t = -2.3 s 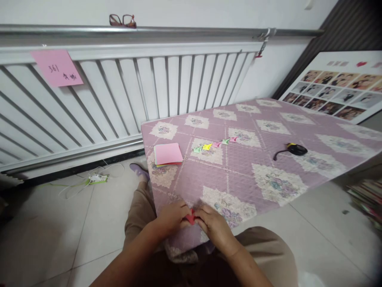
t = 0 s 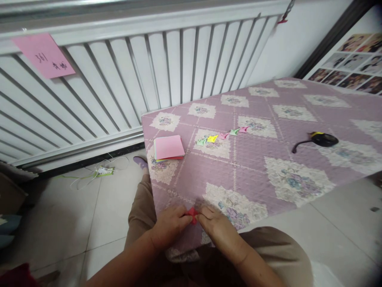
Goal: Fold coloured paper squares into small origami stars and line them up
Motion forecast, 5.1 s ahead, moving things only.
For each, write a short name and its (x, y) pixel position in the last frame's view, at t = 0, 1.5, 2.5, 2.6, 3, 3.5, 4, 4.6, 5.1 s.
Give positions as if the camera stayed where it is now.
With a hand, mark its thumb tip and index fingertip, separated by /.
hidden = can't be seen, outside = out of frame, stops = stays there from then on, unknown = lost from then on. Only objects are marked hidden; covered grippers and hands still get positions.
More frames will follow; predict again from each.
left hand: (190, 221)/(193, 221) (189, 233)/(193, 220) (186, 218)/(187, 221) (186, 215)/(186, 218) (186, 215)/(187, 212) (189, 217)/(189, 218) (186, 213)/(188, 215) (188, 218)/(187, 222) (187, 220)/(189, 223)
right hand: (200, 218)/(197, 224) (202, 234)/(191, 220) (198, 225)/(192, 219) (197, 219)/(194, 222) (198, 217)/(198, 214) (198, 220)/(196, 219) (198, 216)/(198, 222) (198, 221)/(195, 223) (194, 223)/(191, 223)

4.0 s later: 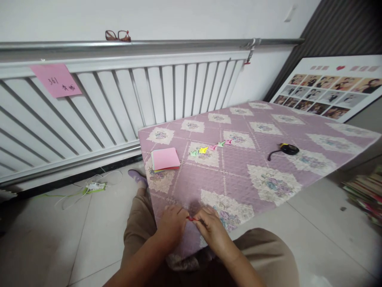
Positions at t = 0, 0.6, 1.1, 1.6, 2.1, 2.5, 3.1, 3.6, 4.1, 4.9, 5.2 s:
left hand: (185, 218)/(186, 219) (187, 223)/(186, 227) (186, 224)/(188, 227) (185, 225)/(186, 229) (184, 222)/(185, 228) (184, 225)/(185, 229) (183, 224)/(184, 228) (183, 223)/(185, 227) (183, 224)/(183, 228) (183, 220)/(182, 225) (184, 221)/(182, 225)
right hand: (196, 219)/(196, 224) (195, 225)/(193, 226) (193, 227)/(190, 228) (194, 228)/(193, 228) (194, 224)/(194, 227) (190, 226)/(189, 226) (190, 225)/(189, 227) (191, 223)/(190, 227) (194, 224)/(194, 226) stops

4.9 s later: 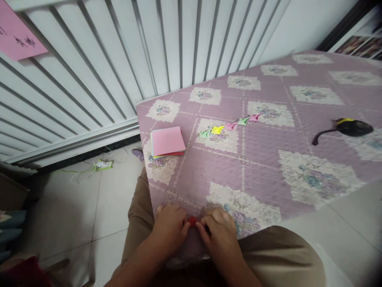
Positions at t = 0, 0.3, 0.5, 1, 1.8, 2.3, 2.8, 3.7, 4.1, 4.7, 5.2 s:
red origami star: (192, 221) (192, 221) (191, 222) (192, 221) (192, 222) (192, 222) (193, 223) (193, 224) (198, 224) (202, 223) (200, 218)
left hand: (185, 220)/(184, 225) (186, 220)/(184, 224) (185, 219)/(183, 218) (190, 231)/(192, 228) (188, 236)/(192, 226) (185, 241)/(190, 227) (183, 231)/(190, 225) (183, 226)/(190, 224) (192, 224)/(197, 230) (189, 218)/(193, 221) (184, 215)/(188, 217)
right hand: (199, 221)/(202, 228) (198, 221)/(202, 227) (199, 221)/(203, 225) (200, 221)/(201, 226) (196, 244)/(192, 227) (194, 247)/(190, 227) (201, 240)/(193, 228) (202, 230)/(196, 229) (205, 226)/(200, 231) (213, 224)/(210, 230) (213, 220)/(214, 224)

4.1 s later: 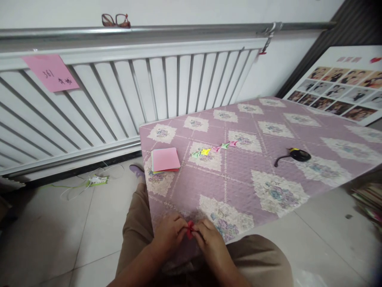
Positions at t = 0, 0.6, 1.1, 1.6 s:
left hand: (185, 228)/(188, 233) (183, 220)/(185, 223) (179, 220)/(182, 222) (180, 224)/(186, 226)
right hand: (195, 231)/(191, 235) (200, 222)/(198, 228) (200, 221)/(201, 226) (204, 224)/(199, 223)

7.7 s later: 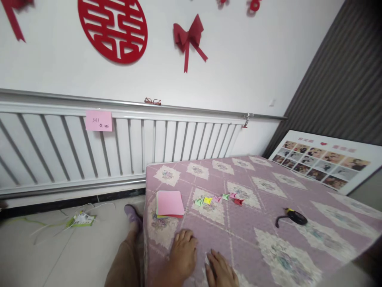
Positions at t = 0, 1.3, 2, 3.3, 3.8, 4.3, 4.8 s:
left hand: (194, 249)/(199, 244) (171, 212)/(171, 209) (170, 213)/(171, 211) (167, 208)/(170, 208) (167, 207)/(169, 207) stops

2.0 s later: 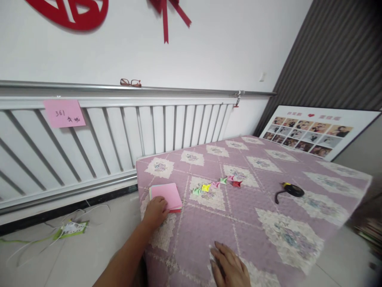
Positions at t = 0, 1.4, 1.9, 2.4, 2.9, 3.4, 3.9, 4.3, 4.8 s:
light blue paper square: hidden (171, 202) (171, 202) (170, 200) (169, 200) (170, 198) (183, 231) outside outside
left hand: (166, 209)/(167, 207) (162, 204)/(166, 203) (161, 203)/(164, 202) (161, 202)/(163, 201) (160, 201)/(163, 202) (159, 201)/(162, 203) (162, 205)/(164, 205) (175, 286)/(181, 262) outside
right hand: (214, 262)/(210, 251) (175, 209)/(172, 202) (175, 207)/(172, 203) (175, 209)/(172, 205) (174, 205)/(175, 207) (174, 204)/(176, 207) (199, 239)/(194, 245) outside outside

